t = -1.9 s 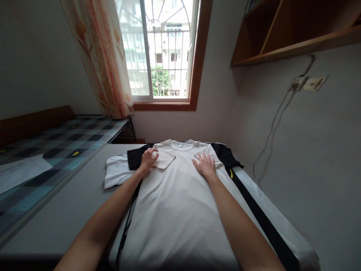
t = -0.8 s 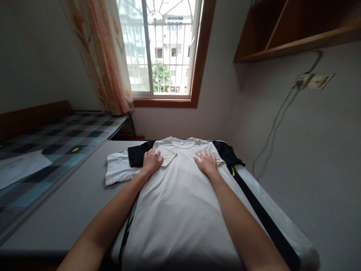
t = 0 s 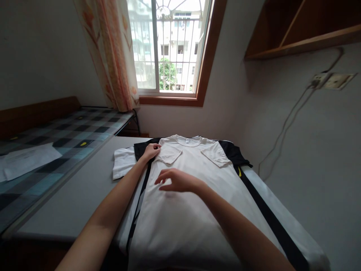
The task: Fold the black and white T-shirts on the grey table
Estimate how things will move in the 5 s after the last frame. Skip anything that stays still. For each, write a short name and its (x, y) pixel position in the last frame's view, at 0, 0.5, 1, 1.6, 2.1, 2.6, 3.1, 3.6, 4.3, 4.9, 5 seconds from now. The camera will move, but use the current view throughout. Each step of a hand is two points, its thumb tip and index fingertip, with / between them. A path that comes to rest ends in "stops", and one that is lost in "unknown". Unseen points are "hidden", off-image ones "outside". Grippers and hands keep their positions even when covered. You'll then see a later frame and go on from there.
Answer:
left hand: (160, 150)/(162, 147) (160, 150)/(161, 146) (160, 149)/(157, 149) (159, 149)/(158, 150) (160, 149)/(158, 150) (160, 149)/(158, 149) (159, 150)/(158, 149) (160, 150)/(158, 150) (161, 151)/(159, 148) (157, 194)/(162, 192) (156, 194)/(160, 192)
right hand: (162, 188)/(157, 185) (143, 222)/(134, 221) (143, 223)/(140, 220) (143, 222)/(143, 220) (144, 226)/(143, 224) (142, 226)/(143, 223) (142, 227)/(144, 223) outside/(136, 242) outside (216, 216)/(211, 211) (222, 206)/(218, 202)

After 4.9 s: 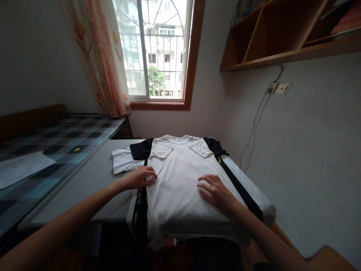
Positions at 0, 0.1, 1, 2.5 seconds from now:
left hand: (155, 181)/(158, 180) (153, 181)/(157, 180) (143, 169)/(145, 168) (158, 142)/(155, 142)
right hand: (201, 190)/(198, 188) (205, 184)/(203, 182) (216, 174)/(215, 175) (147, 236)/(152, 227)

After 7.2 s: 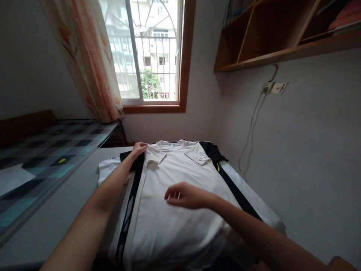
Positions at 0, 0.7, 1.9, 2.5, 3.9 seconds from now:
white T-shirt: (179, 185) (177, 181) (177, 175) (176, 179) (179, 186)
left hand: (148, 147)/(148, 145) (150, 150)/(151, 148) (152, 144)/(152, 140) (160, 161)/(160, 154) (146, 216)/(142, 218)
right hand: (168, 204)/(165, 202) (194, 145)/(199, 144) (192, 136)/(193, 136) (192, 150)/(193, 146) (232, 210)/(236, 210)

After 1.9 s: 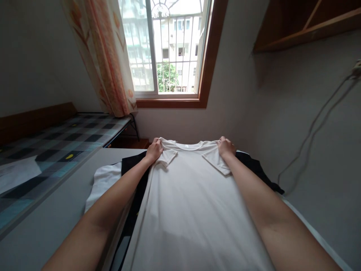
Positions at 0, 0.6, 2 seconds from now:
white T-shirt: (193, 196) (191, 204) (198, 231)
left hand: (163, 148)/(163, 143) (171, 175)/(171, 163) outside
right hand: (218, 141)/(218, 142) (217, 163)/(218, 156) outside

